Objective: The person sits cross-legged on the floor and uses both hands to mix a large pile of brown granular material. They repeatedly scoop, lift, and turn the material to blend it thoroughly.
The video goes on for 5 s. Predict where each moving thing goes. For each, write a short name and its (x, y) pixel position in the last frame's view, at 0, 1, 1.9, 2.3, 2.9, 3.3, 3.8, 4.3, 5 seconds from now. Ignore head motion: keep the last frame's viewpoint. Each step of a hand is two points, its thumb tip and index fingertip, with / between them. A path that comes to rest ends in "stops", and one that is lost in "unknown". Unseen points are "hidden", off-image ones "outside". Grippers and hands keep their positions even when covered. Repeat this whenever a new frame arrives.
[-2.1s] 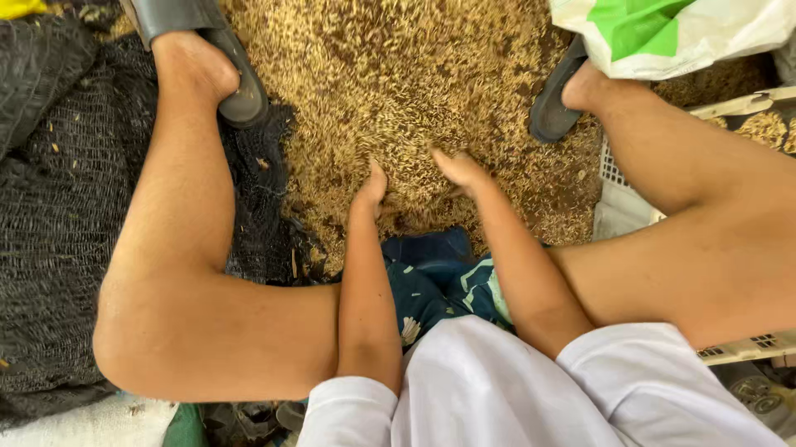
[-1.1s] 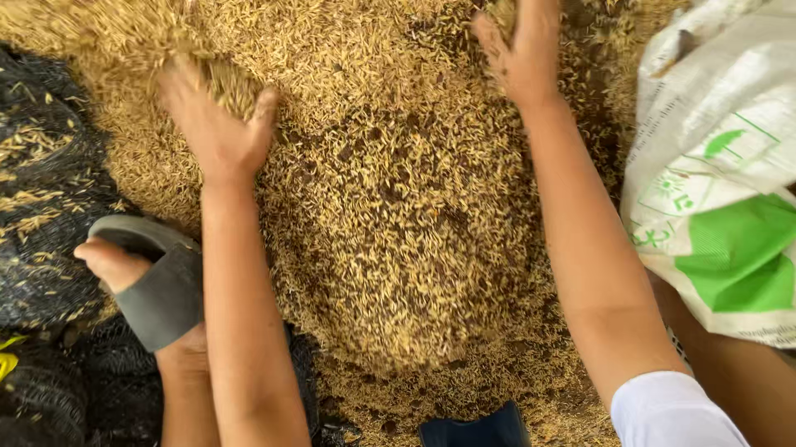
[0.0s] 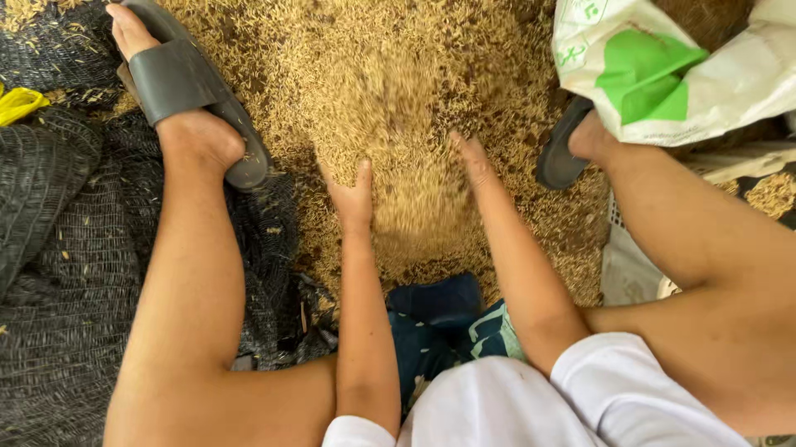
pile of rice husk and soil mix: (400, 124) (404, 143) (386, 122) (381, 120) (398, 134) (380, 136) (371, 151) (391, 166) (401, 162)
left hand: (368, 159)/(326, 160) (361, 180)/(365, 179) (323, 198)/(287, 203) (335, 191)/(331, 191) (321, 196)/(298, 199) (322, 219)/(311, 228) (344, 218)/(358, 221) (353, 224)/(370, 227) (339, 198)/(353, 206)
right hand: (457, 123)/(477, 124) (479, 138)/(481, 137) (504, 84)/(527, 66) (462, 110)/(476, 105) (504, 79)/(514, 63) outside (399, 142)/(404, 142) unknown

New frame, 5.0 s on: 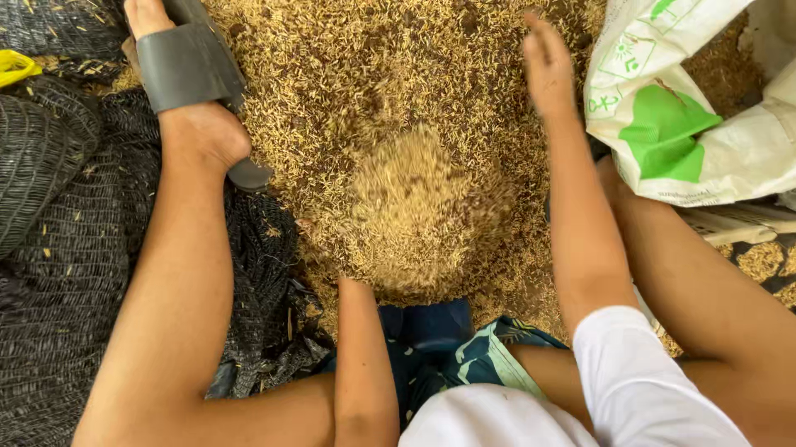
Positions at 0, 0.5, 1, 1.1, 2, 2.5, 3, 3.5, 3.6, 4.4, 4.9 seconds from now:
pile of rice husk and soil mix: (404, 174) (400, 156) (404, 187) (387, 170) (442, 142) (445, 129) (429, 139) (422, 165) (426, 175) (423, 210) (415, 220)
left hand: (330, 202)/(341, 208) (198, 74)/(185, 77) (231, 101)/(209, 100) (233, 112)/(212, 110) (376, 164)/(341, 155) (371, 143)/(364, 134) (397, 198)/(381, 182) (357, 229)/(325, 242) (368, 241)/(346, 265) (342, 269)/(322, 284) (356, 286)/(335, 299)
right hand: (508, 53)/(507, 44) (429, 158)/(438, 152) (276, 13)/outside (264, 46)/(262, 29) (541, 161)/(553, 153) (526, 140)/(528, 124) (503, 200)/(507, 197) (508, 207)/(515, 212) (490, 231)/(505, 239) (405, 280)/(413, 263) (411, 272)/(430, 270)

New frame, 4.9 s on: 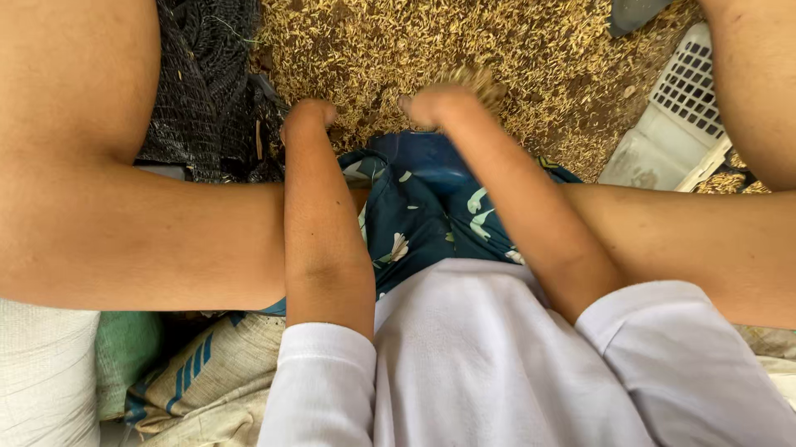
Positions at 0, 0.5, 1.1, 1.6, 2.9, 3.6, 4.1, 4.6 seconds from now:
pile of rice husk and soil mix: (410, 50) (411, 49) (418, 36) (427, 26) outside stops
left hand: (335, 120)/(311, 137) (359, 125)/(342, 142) (395, 64)/(398, 83) (382, 110)/(361, 109) outside outside outside outside
right hand: (398, 99)/(422, 111) (407, 112)/(422, 131) (432, 59)/(440, 67) (456, 84)/(474, 97) outside outside outside outside

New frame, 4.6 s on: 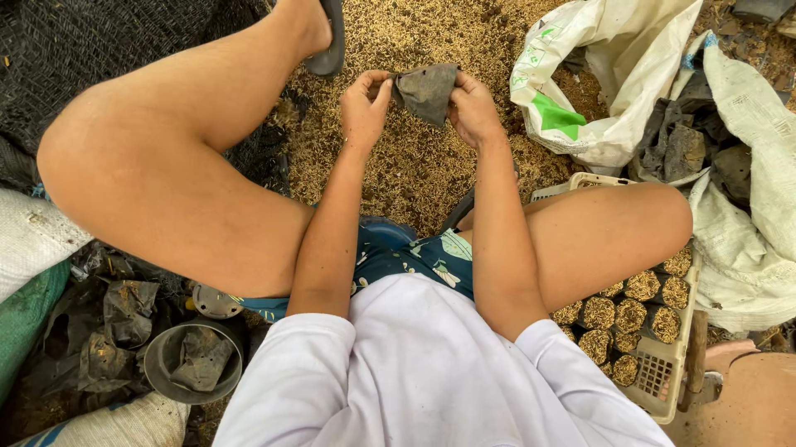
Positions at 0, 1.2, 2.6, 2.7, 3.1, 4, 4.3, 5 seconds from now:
small black plastic planting bag: (425, 93) (407, 107) (391, 111) (389, 112) (388, 125) (399, 116) (397, 117) (390, 109)
left hand: (389, 84)/(390, 78) (407, 102)/(403, 87) (371, 107)/(379, 94) (373, 106)/(380, 93) (384, 127)/(383, 106) (380, 123)/(389, 98) (383, 120)/(384, 95) (380, 127)/(383, 94)
right hand: (443, 86)/(433, 77) (404, 120)/(397, 107) (414, 122)/(425, 107) (421, 110)/(438, 97) (404, 83)/(400, 96) (429, 110)/(427, 118) (409, 101)/(409, 94) (395, 114)/(392, 101)

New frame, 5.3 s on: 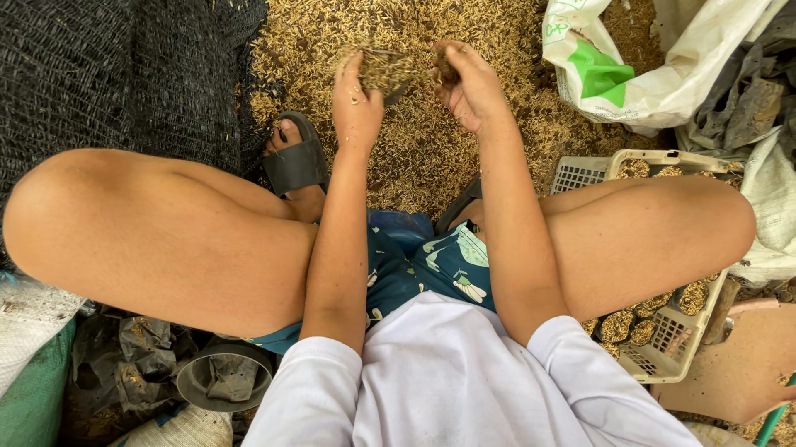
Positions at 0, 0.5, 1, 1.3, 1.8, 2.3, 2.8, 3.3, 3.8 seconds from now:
right hand: (445, 53)/(435, 50) (454, 39)/(439, 63) (473, 33)/(450, 65) (465, 38)/(449, 67) (457, 51)/(440, 68) (453, 50)/(435, 64) (443, 62)/(434, 55) (444, 67)/(435, 79) (436, 88)/(435, 71)

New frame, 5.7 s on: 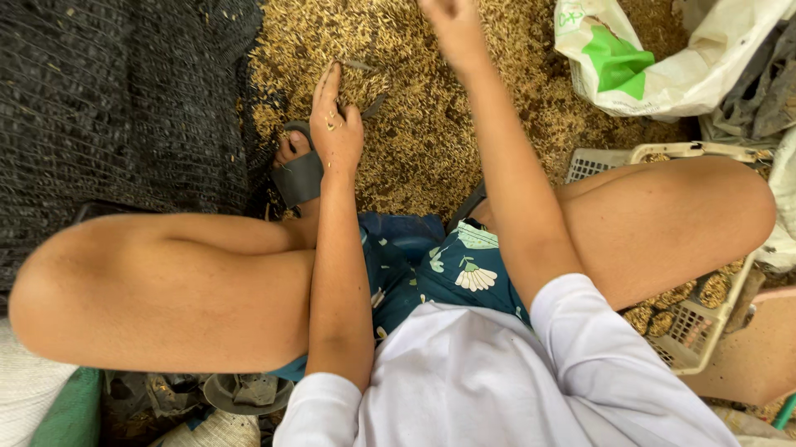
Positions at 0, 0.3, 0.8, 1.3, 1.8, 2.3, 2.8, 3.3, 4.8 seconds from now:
small black plastic planting bag: (359, 89) (299, 63) (374, 92) (334, 95) (327, 92) (356, 102) (360, 100) (350, 109) (351, 114)
left hand: (341, 105)/(331, 64) (290, 87)/(270, 40) (358, 109)/(353, 65) (341, 123)/(317, 94) (335, 105)/(311, 81) (337, 91)/(322, 71) (348, 101)/(339, 72) (326, 109)/(331, 84) (330, 111)/(330, 122)

